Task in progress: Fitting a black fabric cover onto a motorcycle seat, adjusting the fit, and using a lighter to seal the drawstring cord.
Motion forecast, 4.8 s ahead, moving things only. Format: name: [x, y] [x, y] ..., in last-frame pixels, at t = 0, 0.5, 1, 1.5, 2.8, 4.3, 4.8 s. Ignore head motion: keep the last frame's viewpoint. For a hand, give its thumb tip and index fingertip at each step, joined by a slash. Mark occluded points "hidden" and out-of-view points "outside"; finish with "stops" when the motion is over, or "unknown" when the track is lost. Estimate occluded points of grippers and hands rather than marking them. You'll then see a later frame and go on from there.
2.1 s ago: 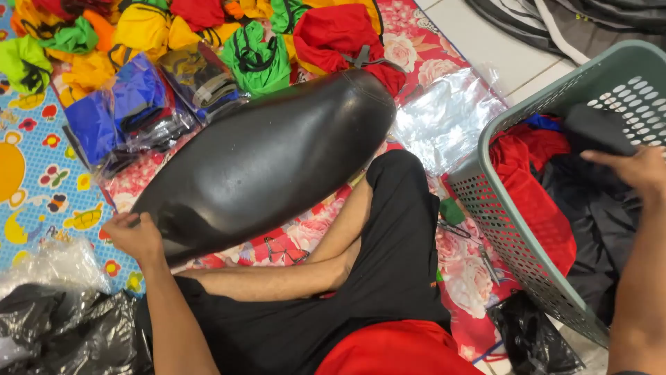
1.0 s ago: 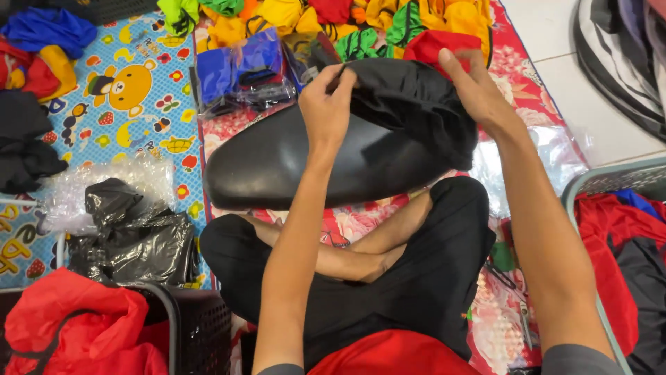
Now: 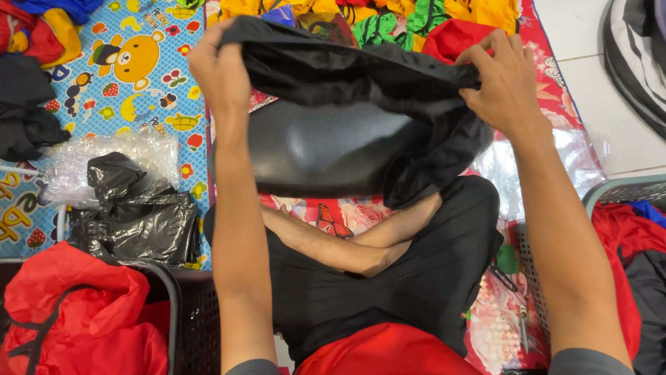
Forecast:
black fabric seat cover: [364, 83] [298, 108] [287, 133] [340, 142] [355, 120] [351, 152] [341, 164]
left hand: [236, 33]/[242, 15] [165, 21]/[168, 26] [110, 45]/[108, 44] [184, 141]/[184, 128] [206, 153]/[221, 156] [189, 169]/[188, 174] [190, 178]/[185, 185]
right hand: [469, 88]/[465, 65] [373, 168]/[402, 138] [445, 187]/[445, 174] [515, 92]/[522, 99] [510, 81]/[494, 83] [501, 134]/[498, 142] [490, 140]/[489, 150]

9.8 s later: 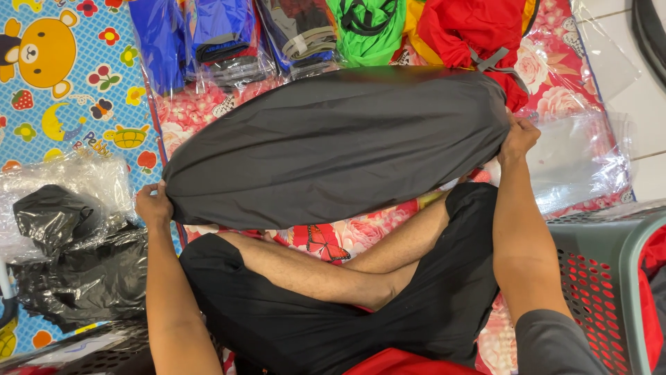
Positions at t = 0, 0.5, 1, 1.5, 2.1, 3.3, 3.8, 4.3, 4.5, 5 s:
black fabric seat cover: [338, 147] [341, 143] [342, 145] [367, 136] [355, 141] [371, 107] [377, 112] [371, 118] [370, 122] [369, 124]
left hand: [161, 180]/[160, 185] [164, 173]/[163, 181] [188, 155]/[205, 157] [161, 164]/[184, 163] [104, 170]/[118, 191] [146, 180]/[124, 155] [132, 192]/[110, 190] [132, 200]/[115, 201] stops
right hand: [507, 109]/[507, 119] [512, 100]/[512, 110] [495, 107]/[489, 113] [588, 80]/[582, 85] [565, 92]/[578, 88] [624, 62]/[627, 20] [623, 62]/[649, 31] [616, 65]/[636, 48] [615, 64]/[633, 51] [609, 64]/[625, 60]

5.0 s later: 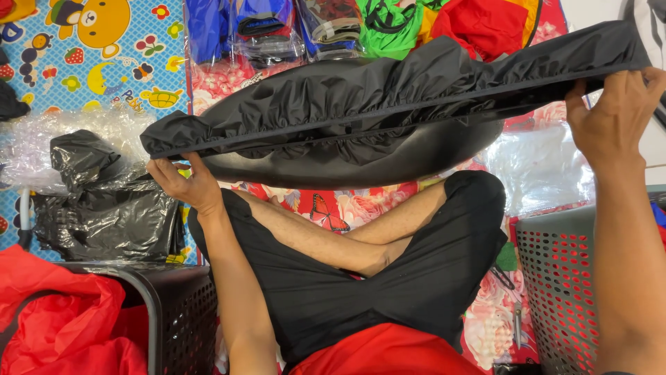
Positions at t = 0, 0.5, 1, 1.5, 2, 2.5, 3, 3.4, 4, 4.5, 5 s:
black fabric seat cover: [390, 100] [389, 101] [389, 101] [387, 103] [393, 102] [377, 102] [376, 120] [358, 118] [367, 97] [348, 109] [348, 133]
left hand: [181, 149]/[168, 144] [181, 149]/[167, 143] [182, 149]/[167, 142] [180, 149]/[167, 142] [176, 152]/[156, 148] [189, 145]/[187, 129] [175, 123]/[183, 128] [176, 122]/[187, 118] [216, 144]/[203, 121] [303, 125]/[304, 125] [328, 176]/[326, 180]
right hand: [585, 75]/[596, 68] [586, 77]/[593, 67] [588, 78]/[594, 63] [585, 81]/[593, 70] [590, 77]/[606, 60] [554, 92]/[570, 91] [546, 63]/[542, 68] [511, 68]/[505, 78] [488, 111]/[496, 97] [379, 101]/[377, 92] [347, 112]/[350, 113]

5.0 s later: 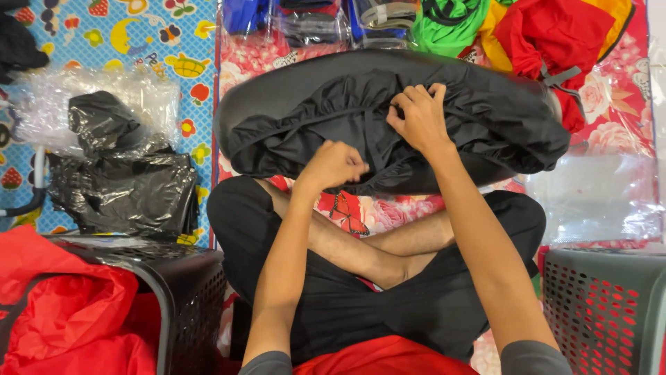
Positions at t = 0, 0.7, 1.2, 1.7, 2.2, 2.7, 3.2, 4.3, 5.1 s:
black fabric seat cover: [390, 127] [389, 146] [390, 149] [386, 149] [393, 152] [397, 154] [399, 159] [394, 163] [394, 171]
left hand: [363, 170]/[359, 174] [388, 129]/[380, 135] [339, 146]/[326, 109] [273, 132]/[263, 125] [379, 154]/[401, 129] [401, 154]/[397, 144] [390, 146]/[395, 144] [378, 134]/[378, 149] [385, 155]/[384, 162]
right hand: [392, 103]/[395, 104] [394, 139]/[394, 114] [406, 134]/[412, 113] [504, 162]/[521, 144] [410, 156]/[406, 143] [438, 141]/[421, 147] [440, 147]/[427, 152] [401, 156]/[397, 155] [397, 166]/[400, 165]

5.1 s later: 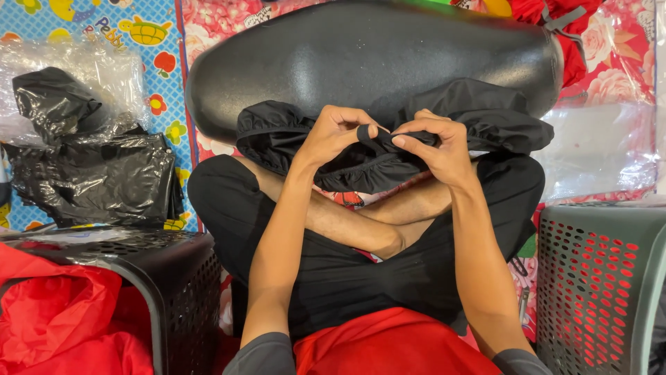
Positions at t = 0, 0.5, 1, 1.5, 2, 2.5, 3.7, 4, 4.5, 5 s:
black fabric seat cover: [390, 144] [390, 145] [395, 149] [398, 148] [405, 144] [423, 153] [422, 154] [414, 153] stops
green lighter: hidden hidden hidden hidden hidden hidden hidden hidden [492, 297] [461, 210]
left hand: [380, 127]/[379, 134] [380, 138]/[381, 142] [378, 137]/[380, 146] [376, 124]/[378, 136] [388, 124]/[396, 129] [391, 145]/[390, 138] [385, 150]/[392, 143] [379, 146]/[383, 140] [382, 149]/[388, 143] [393, 157]/[397, 148]
right hand: [394, 138]/[397, 136] [403, 135]/[401, 138] [405, 134]/[400, 136] [400, 130]/[400, 119] [547, 202]/[554, 197] [514, 264]/[523, 248] [501, 260]/[520, 246] [489, 267]/[486, 262] [485, 303]/[497, 282] [453, 207]/[473, 190]

